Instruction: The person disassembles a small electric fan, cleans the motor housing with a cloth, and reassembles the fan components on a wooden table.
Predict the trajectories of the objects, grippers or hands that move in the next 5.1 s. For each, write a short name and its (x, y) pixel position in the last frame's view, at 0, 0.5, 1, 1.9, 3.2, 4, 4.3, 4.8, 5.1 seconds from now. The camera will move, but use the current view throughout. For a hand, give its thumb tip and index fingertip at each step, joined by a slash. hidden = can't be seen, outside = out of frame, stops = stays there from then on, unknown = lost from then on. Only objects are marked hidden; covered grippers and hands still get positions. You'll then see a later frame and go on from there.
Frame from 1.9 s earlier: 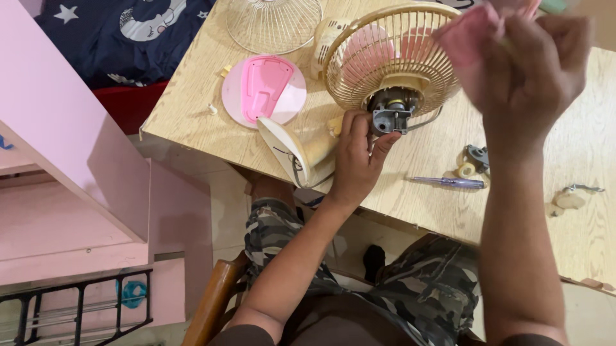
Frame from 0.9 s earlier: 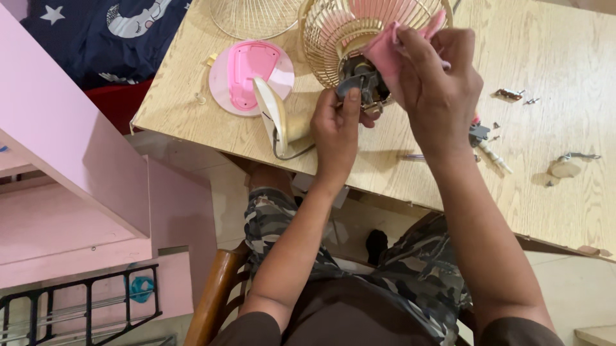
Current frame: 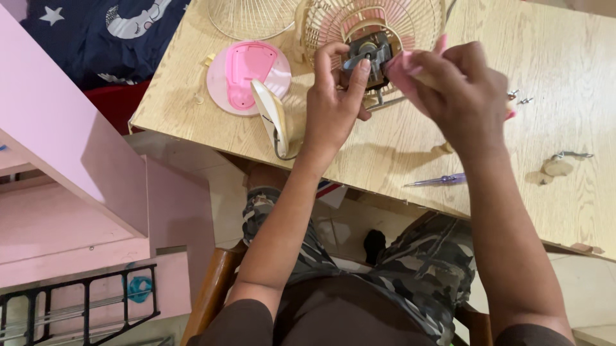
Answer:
fan head with motor, rear grille and pink blades: (372, 38) (381, 29) (379, 30) (386, 28) (378, 24) (374, 21) (370, 24) (372, 27) (390, 29)
pink cloth with wooden-handled tool: (402, 75) (411, 79) (412, 90) (415, 64) (409, 90) (395, 100) (383, 122) (405, 135) (424, 112)
left hand: (364, 64)/(353, 62) (385, 85)/(367, 79) (388, 90)/(368, 75) (393, 97)/(375, 71) (379, 78)/(366, 59) (383, 75)/(367, 60) (385, 75)/(368, 61) (389, 78)/(370, 59) (391, 92)/(377, 68)
right hand: (406, 77)/(414, 65) (414, 79)/(419, 71) (412, 87)/(418, 80) (419, 65)/(431, 46) (413, 68)/(443, 52) (407, 78)/(437, 70) (392, 93)/(417, 87) (410, 98)/(432, 87) (421, 84)/(441, 58)

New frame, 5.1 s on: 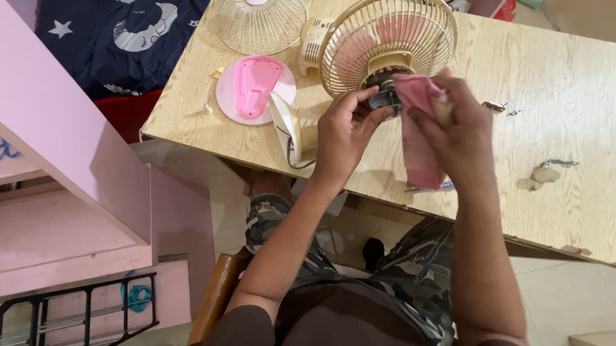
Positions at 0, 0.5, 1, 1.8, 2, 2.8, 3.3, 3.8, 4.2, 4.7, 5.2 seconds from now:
fan head with motor, rear grille and pink blades: (388, 54) (389, 57) (391, 56) (394, 65) (395, 71) (392, 71) (399, 73) (391, 70) (391, 72) (391, 66) (392, 64)
pink cloth with wooden-handled tool: (420, 130) (390, 88) (405, 77) (395, 114) (393, 118) (391, 119) (398, 116) (401, 116) (403, 127) (399, 117) (418, 155)
left hand: (389, 110)/(376, 88) (392, 119)/(378, 99) (392, 118)/(380, 99) (387, 131)/(377, 110) (387, 135)/(376, 112) (391, 138)/(372, 109) (393, 140)/(373, 110) (391, 136)/(367, 108) (390, 136)/(366, 109) (387, 134)/(365, 107) (382, 130)/(363, 106)
right hand: (416, 104)/(434, 81) (406, 75)/(397, 75) (407, 75)/(409, 73) (400, 126)/(398, 114) (389, 128)/(398, 110) (393, 130)/(392, 132) (396, 124)/(394, 129) (395, 123)/(400, 118) (400, 126)/(401, 119) (398, 119)/(398, 111) (399, 132)/(405, 114)

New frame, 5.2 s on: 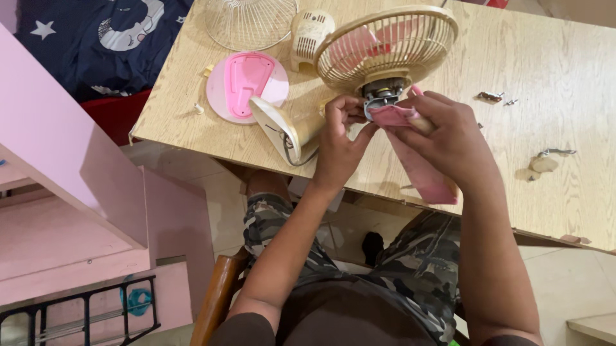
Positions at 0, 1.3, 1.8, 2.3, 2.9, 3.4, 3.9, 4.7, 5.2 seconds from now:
fan head with motor, rear grille and pink blades: (386, 56) (398, 75) (417, 93) (416, 94) (424, 95) stops
pink cloth with wooden-handled tool: (416, 149) (477, 162) (520, 179) (536, 186) outside outside (593, 94) (566, 105) (566, 105)
left hand: (379, 124)/(358, 100) (376, 128)/(374, 105) (385, 139)/(388, 120) (386, 139)/(388, 117) (568, 211)/(564, 164) outside/(606, 148) (573, 128)/(585, 98) (475, 198)/(489, 189) (319, 150)/(292, 94)
right hand: (395, 126)/(402, 107) (505, 126)/(504, 114) (556, 149)/(554, 140) (573, 154)/(573, 138) outside outside (607, 102)/outside outside (450, 133)/(475, 106)

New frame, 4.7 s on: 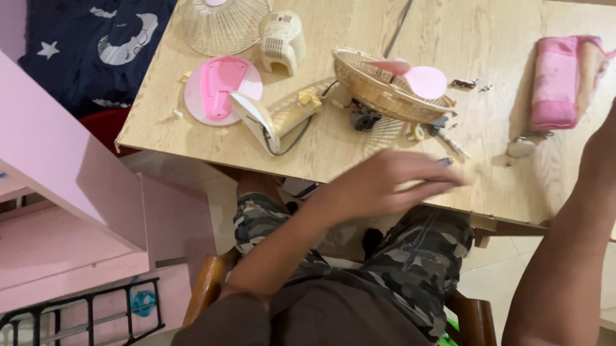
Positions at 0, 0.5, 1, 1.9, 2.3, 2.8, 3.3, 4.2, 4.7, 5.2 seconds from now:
fan head with motor, rear grille and pink blades: (390, 91) (390, 91) (380, 67) stops
cream fan stand with neck: (273, 119) (273, 119) (284, 125) (287, 134) (288, 135) (282, 140) (282, 134) stops
bolt with yellow wing knob: (307, 98) (307, 98) (307, 96) (313, 97) (317, 99) (321, 102) (316, 98) (318, 98) (322, 96) (322, 94)
left hand: (439, 190)/(454, 181) (286, 150)/(251, 96) (306, 157)/(271, 111) (306, 126)/(297, 114) (300, 133)/(297, 101) (308, 96)/(303, 83) (299, 110)/(300, 97) (304, 110)/(299, 85) (305, 102)/(301, 78) (306, 106)/(301, 77)
right hand: (603, 95)/(598, 76) (414, 125)/(433, 97) (428, 81)/(442, 50) (314, 96)/(306, 82) (313, 114)/(328, 118) (313, 106)/(314, 119) (310, 105)/(313, 104) (313, 103)/(321, 94) (311, 102)/(318, 108) (312, 99)/(322, 101)

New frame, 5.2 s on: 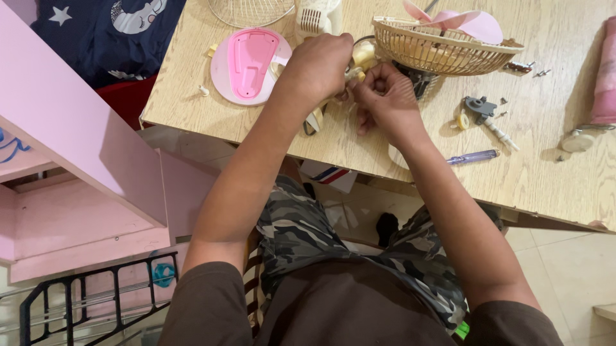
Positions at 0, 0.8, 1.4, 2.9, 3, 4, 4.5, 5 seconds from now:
cream fan stand with neck: (315, 116) (318, 109) (319, 112) (305, 78) (306, 75) (302, 94) stops
bolt with yellow wing knob: (359, 77) (354, 78) (358, 84) (381, 99) (382, 102) (318, 137) (233, 120) (231, 111)
left hand: (343, 91)/(339, 57) (339, 100)/(336, 79) (340, 106)/(336, 86) (344, 92)/(340, 79) (346, 92)/(341, 79) (299, 146)/(291, 138) (218, 126)/(211, 121) (217, 115)/(211, 110)
right hand: (353, 83)/(362, 86) (354, 83)/(364, 75) (357, 94)/(367, 93) (376, 107)/(386, 92) (377, 110)/(388, 93) (315, 151)/(313, 122) (230, 133)/(222, 110) (228, 120)/(225, 103)

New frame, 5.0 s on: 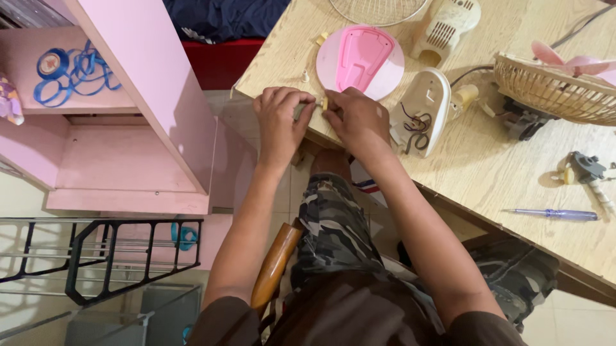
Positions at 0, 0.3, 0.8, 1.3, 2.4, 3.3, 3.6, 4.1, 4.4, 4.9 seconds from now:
cream fan stand with neck: (430, 111) (430, 111) (430, 111) (423, 108) (412, 111) (423, 126) (439, 144) (423, 122) (417, 108) (416, 109)
left hand: (314, 105)/(311, 99) (314, 106)/(311, 94) (394, 153)/(357, 105) (432, 142)/(382, 82) (403, 129)/(376, 73) (424, 169)/(399, 92) (423, 177)/(425, 117) (431, 164)/(401, 95) (425, 136)/(392, 75) (410, 142)/(393, 77)
right hand: (325, 114)/(326, 95) (330, 121)/(332, 100) (404, 176)/(398, 163) (475, 117)/(476, 78) (475, 113)/(477, 92) (468, 128)/(477, 103) (484, 124)/(486, 101) (473, 105)/(458, 90) (464, 107)/(459, 97) (468, 109)/(464, 93)

